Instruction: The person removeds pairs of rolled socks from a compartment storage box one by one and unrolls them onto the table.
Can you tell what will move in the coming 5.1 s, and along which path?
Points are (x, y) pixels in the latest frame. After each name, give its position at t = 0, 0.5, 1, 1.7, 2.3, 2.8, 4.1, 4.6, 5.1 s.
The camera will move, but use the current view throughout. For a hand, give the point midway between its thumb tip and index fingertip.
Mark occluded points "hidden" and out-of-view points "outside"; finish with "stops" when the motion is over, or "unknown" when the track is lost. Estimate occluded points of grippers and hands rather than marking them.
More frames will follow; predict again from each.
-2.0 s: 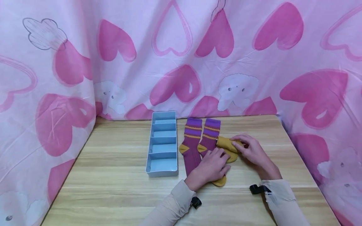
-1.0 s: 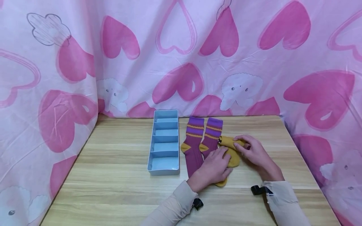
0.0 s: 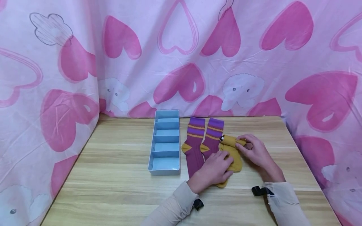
left hand: (234, 168) (235, 167) (235, 168) (234, 169) (234, 169) (235, 170) (238, 175) stops
right hand: (238, 144) (237, 144) (238, 141) (235, 137) (235, 134) (235, 132) (237, 128) stops

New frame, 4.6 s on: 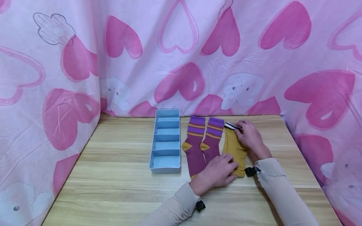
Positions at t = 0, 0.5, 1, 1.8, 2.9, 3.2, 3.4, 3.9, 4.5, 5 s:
yellow sock with black-and-white striped cuff: (232, 146) (233, 146) (232, 146) (232, 146) (232, 143) (231, 143) (231, 142) (230, 140) stops
left hand: (238, 174) (238, 174) (238, 175) (238, 175) (240, 175) (238, 170) (236, 162) (232, 151) (230, 150) (233, 154)
right hand: (237, 128) (238, 126) (238, 126) (238, 126) (241, 126) (243, 129) (243, 131) (238, 137) (241, 137) (245, 138)

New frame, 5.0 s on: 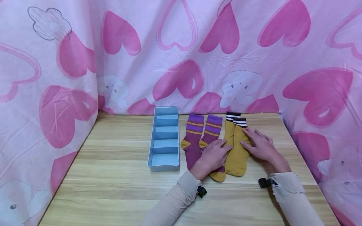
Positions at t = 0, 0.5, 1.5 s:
yellow sock with black-and-white striped cuff: (239, 147) (246, 146) (251, 145)
left hand: (231, 151) (234, 154) (233, 159)
right hand: (244, 136) (249, 134) (252, 133)

